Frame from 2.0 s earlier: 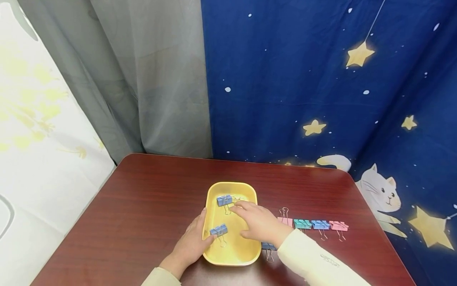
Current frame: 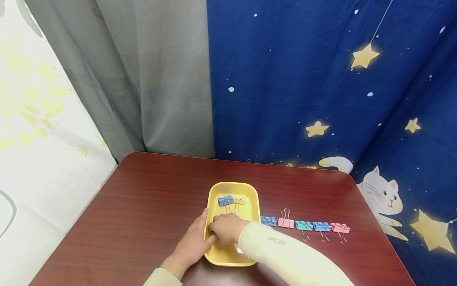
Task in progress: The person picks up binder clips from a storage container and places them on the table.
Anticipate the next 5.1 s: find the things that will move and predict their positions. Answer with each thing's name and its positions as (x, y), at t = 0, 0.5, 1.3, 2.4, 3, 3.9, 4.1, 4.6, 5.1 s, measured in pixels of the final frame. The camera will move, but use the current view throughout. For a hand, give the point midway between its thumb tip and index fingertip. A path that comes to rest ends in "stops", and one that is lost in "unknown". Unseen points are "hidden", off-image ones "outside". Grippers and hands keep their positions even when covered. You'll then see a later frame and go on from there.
blue binder clip: hidden hidden hidden (224, 218) (238, 209) (264, 214) (268, 216) (281, 223) (293, 225)
right hand: (213, 240) (214, 239) (217, 237) (222, 222) (235, 210) (260, 215) (264, 218) (275, 225) (289, 227)

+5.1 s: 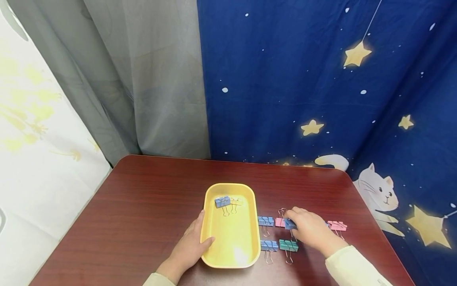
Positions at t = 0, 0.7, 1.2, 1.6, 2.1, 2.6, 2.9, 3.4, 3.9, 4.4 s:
blue binder clip: (290, 225) (299, 231) (302, 239) (303, 244) (304, 248) (303, 249) (304, 250) (304, 250) (308, 251) (308, 251)
right hand: (286, 227) (296, 235) (300, 242) (303, 248) (303, 251) (302, 250) (302, 250) (301, 252) (293, 236) (279, 218)

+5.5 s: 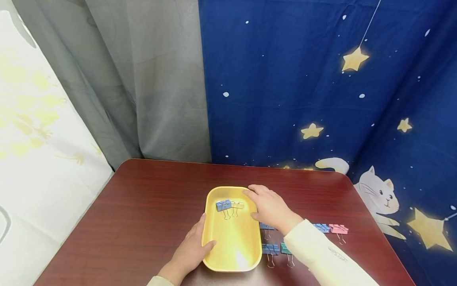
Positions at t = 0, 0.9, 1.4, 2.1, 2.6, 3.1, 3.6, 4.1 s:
right hand: (244, 203) (222, 205) (217, 208) (213, 208) (213, 210) stops

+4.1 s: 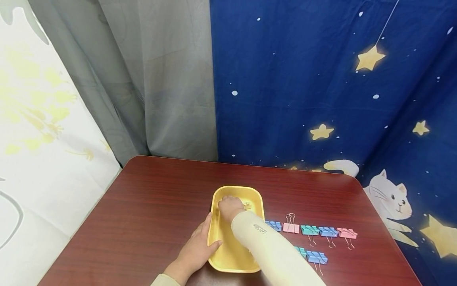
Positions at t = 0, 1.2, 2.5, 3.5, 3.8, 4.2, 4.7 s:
blue binder clip: hidden hidden (233, 205) (271, 203) (288, 207) (303, 210) (316, 223)
right hand: (220, 212) (216, 211) (229, 205) (267, 204) (282, 208) (299, 211) (311, 225)

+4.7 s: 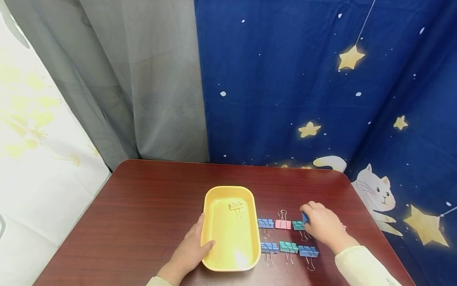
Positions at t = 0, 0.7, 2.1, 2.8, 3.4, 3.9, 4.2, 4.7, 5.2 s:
blue binder clip: (305, 217) (318, 236) (322, 250) (322, 250) (321, 251) (321, 252) (321, 251) (329, 249) (329, 249)
right hand: (301, 219) (314, 238) (318, 251) (318, 252) (318, 252) (317, 251) (314, 248) (308, 229) (289, 213)

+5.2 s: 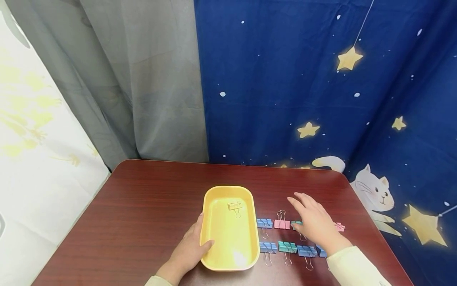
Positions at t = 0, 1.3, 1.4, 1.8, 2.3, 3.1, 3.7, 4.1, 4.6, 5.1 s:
yellow binder clip: (235, 206) (235, 206) (235, 206) (235, 206) (235, 206) (231, 204) hidden hidden hidden (225, 206)
right hand: (288, 212) (234, 202) (233, 202) (229, 204) (228, 205) (229, 210) (230, 211) (230, 210) (230, 214) (224, 213)

